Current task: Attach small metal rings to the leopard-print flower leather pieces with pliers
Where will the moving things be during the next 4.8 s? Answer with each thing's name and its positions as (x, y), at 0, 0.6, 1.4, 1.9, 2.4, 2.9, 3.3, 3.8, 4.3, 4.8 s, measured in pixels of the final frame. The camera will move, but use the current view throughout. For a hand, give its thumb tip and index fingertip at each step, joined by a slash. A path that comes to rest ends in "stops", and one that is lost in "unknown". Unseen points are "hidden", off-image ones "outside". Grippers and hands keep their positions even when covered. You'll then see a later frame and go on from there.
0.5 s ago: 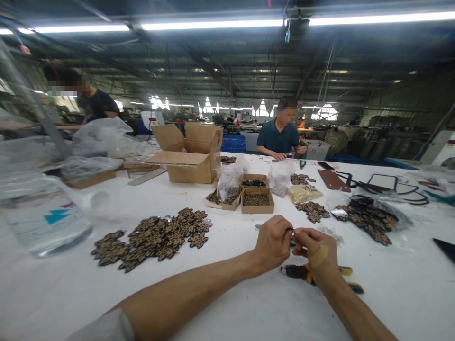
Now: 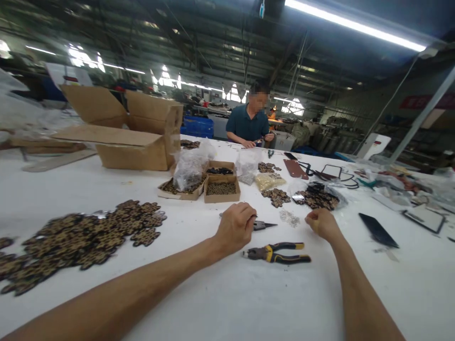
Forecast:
left hand: (253, 217)/(257, 218) (251, 221)/(255, 220) (249, 236)/(251, 233) unknown

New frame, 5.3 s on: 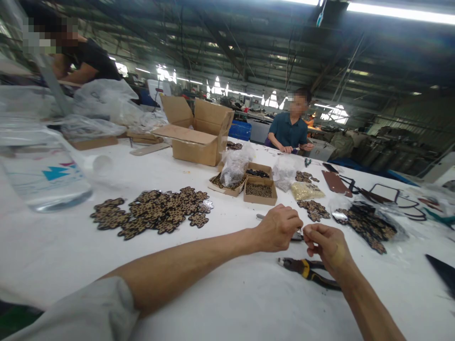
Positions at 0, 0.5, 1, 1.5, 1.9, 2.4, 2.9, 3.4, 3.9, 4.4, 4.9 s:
yellow-and-black pliers: (307, 269) (307, 269) (307, 269) (307, 271) (316, 253) (349, 216) (331, 226) (322, 228) stops
leopard-print flower leather piece: (298, 231) (300, 235) (300, 235) (286, 215) (278, 205) (291, 194) (288, 211) (291, 213) (291, 215) stops
small metal ring: (302, 231) (304, 234) (304, 234) (295, 218) (287, 206) (301, 196) (298, 213) (301, 214) (301, 217) stops
left hand: (296, 230)/(300, 231) (298, 234)/(303, 234) (299, 235)/(302, 235) (294, 219)/(295, 219) (289, 210)/(289, 208) (298, 197)/(297, 194) (296, 212)/(298, 211) (298, 215)/(301, 216) (299, 218)/(302, 218) (298, 220)/(302, 220) (299, 221)/(302, 223)
right hand: (306, 230)/(306, 236) (305, 231)/(308, 241) (305, 229)/(308, 240) (324, 294)/(319, 265) (326, 267)/(318, 256) (350, 209)/(340, 204) (322, 225)/(321, 214) (325, 237)/(320, 209) (326, 237)/(319, 209) (328, 236)/(319, 210) (330, 237)/(318, 213)

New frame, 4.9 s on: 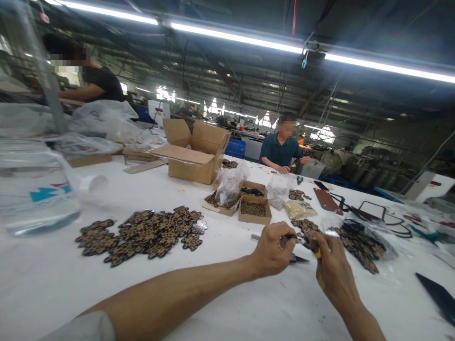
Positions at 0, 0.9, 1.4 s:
right hand: (326, 257)/(313, 233) (322, 255)/(316, 244) (320, 253)/(318, 245)

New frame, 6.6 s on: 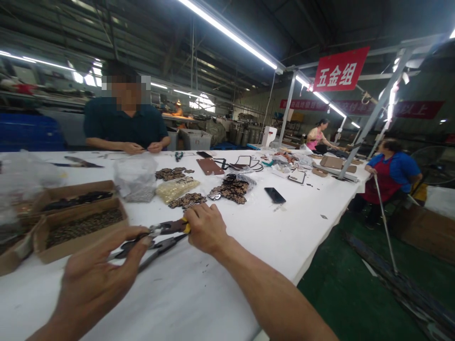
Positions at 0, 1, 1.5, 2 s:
yellow-and-black pliers: (186, 226) (218, 248) (220, 252) (220, 252)
leopard-print flower leather piece: (135, 244) (146, 242) (154, 250) (162, 259)
small metal ring: (154, 230) (165, 232) hidden hidden
left hand: (152, 237)/(148, 228) (158, 242)/(157, 232) unknown
right hand: (196, 222)/(191, 218) (204, 262)/(219, 243) unknown

